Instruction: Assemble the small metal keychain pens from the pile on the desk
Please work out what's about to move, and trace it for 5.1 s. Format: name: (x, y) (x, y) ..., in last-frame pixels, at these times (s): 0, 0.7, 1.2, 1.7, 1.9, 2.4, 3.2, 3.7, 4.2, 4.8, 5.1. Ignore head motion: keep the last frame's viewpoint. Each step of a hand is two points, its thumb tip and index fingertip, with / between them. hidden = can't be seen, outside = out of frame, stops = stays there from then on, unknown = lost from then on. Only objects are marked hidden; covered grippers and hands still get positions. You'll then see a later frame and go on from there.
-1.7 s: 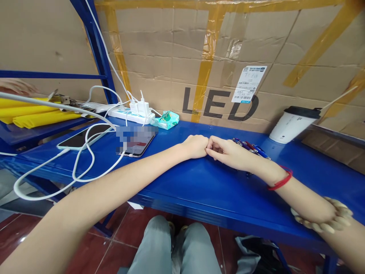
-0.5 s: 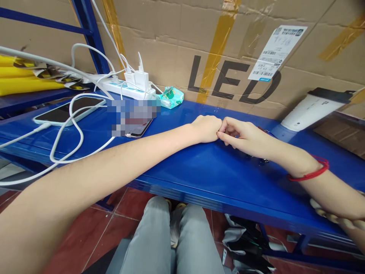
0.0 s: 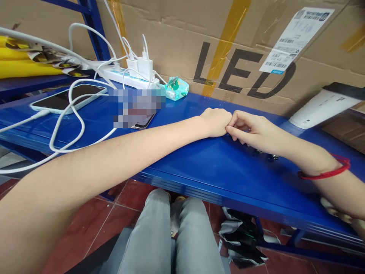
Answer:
red metal keychain pen: hidden hidden hidden hidden hidden (225, 113) (218, 93) (224, 96) (224, 98) (219, 97) (220, 96)
red metal keychain pen: hidden hidden hidden hidden hidden (234, 127) (234, 127) (229, 122) (231, 120) stops
left hand: (227, 128)/(225, 130) (224, 128)/(223, 130) (222, 127)/(219, 131) (221, 127)/(220, 131) (222, 123)/(219, 127) (236, 109)/(219, 125) (222, 88)/(221, 104) (236, 92)/(226, 109) (234, 96)/(225, 114) (227, 99)/(224, 109) (227, 100)/(225, 110)
right hand: (224, 130)/(230, 131) (226, 131)/(226, 130) (229, 129)/(231, 131) (228, 126)/(229, 130) (228, 123)/(227, 125) (243, 107)/(242, 107) (230, 116)/(230, 119) (228, 123)/(226, 125) (237, 125)/(230, 124) (240, 115)/(231, 114) (233, 120)/(224, 120)

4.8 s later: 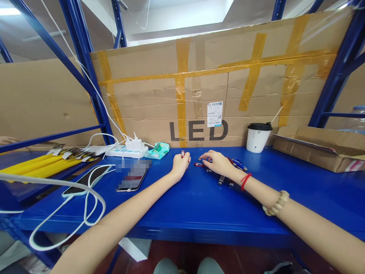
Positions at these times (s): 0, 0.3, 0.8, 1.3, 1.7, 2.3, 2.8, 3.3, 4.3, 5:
red metal keychain pen: (183, 155) (184, 154) (184, 155) (185, 155) (185, 155) (186, 156) (187, 156) (188, 157) (196, 164) (198, 167)
right hand: (203, 160)/(199, 160) (200, 165)/(196, 166) (201, 167)/(203, 167) (201, 164)/(201, 167) (199, 165)/(197, 165) (198, 166)/(200, 166) (198, 168)/(200, 168) stops

